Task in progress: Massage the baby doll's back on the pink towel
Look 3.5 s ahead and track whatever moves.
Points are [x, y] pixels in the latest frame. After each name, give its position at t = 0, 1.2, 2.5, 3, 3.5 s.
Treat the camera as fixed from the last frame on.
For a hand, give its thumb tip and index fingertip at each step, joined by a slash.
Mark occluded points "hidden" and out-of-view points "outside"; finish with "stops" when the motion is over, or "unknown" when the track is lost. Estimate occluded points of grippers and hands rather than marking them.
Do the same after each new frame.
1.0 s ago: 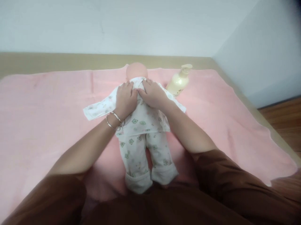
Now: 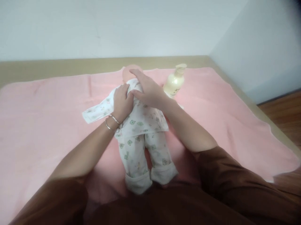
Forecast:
left hand: [131, 92]/[132, 87] [128, 93]/[132, 88] [129, 92]/[129, 84] [157, 58]/[176, 65] [150, 59]/[169, 62]
right hand: [137, 91]/[130, 74] [134, 94]/[128, 88] [167, 57]/[165, 69] [172, 51]/[170, 70] [170, 51]/[169, 70]

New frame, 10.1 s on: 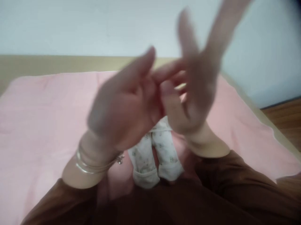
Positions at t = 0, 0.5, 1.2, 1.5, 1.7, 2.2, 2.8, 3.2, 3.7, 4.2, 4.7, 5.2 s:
baby doll in white patterned pajamas: [153, 136] [153, 136] [146, 119] stops

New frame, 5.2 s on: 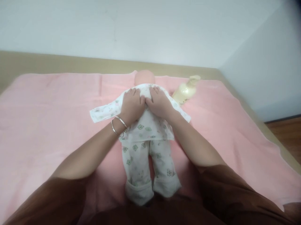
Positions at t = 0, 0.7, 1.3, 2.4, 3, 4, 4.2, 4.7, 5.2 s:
left hand: [141, 96]/[141, 96] [140, 95]/[141, 99] [147, 102]/[147, 94] [140, 95]/[141, 93] [142, 97]/[141, 92] [141, 96]/[140, 90] [141, 97]/[140, 90] [142, 96]/[140, 90] [147, 100]/[142, 91]
right hand: [147, 98]/[150, 88] [147, 98]/[149, 98] [147, 94]/[148, 91] [146, 95]/[149, 87] [148, 96]/[150, 87] [149, 96]/[148, 94] [148, 95]/[148, 93] [148, 96]/[148, 90] unknown

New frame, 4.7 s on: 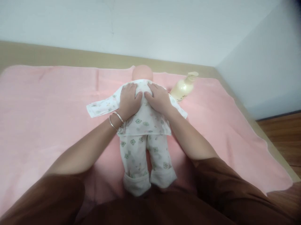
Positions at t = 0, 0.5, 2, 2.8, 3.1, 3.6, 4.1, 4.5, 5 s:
left hand: [140, 92]/[138, 86] [145, 96]/[140, 87] [136, 88]/[139, 91] [141, 95]/[140, 87] [138, 90]/[138, 88] [144, 98]/[143, 95] [138, 91]/[137, 90] [140, 92]/[136, 85] [144, 97]/[141, 88]

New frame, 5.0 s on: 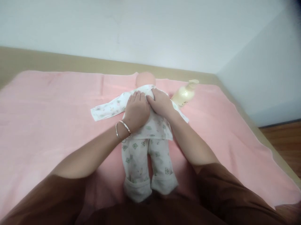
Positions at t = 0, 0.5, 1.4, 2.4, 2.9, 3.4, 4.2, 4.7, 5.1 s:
left hand: [146, 102]/[144, 94] [144, 99]/[143, 93] [148, 104]/[146, 94] [147, 103]/[147, 93] [142, 99]/[143, 92] [142, 97]/[144, 94] stops
right hand: [148, 95]/[150, 96] [148, 95]/[149, 98] [150, 96]/[150, 97] [149, 94]/[149, 93] [148, 97]/[149, 91] [146, 102]/[146, 95] [146, 101]/[144, 94] [148, 100]/[142, 94] [148, 97]/[147, 87]

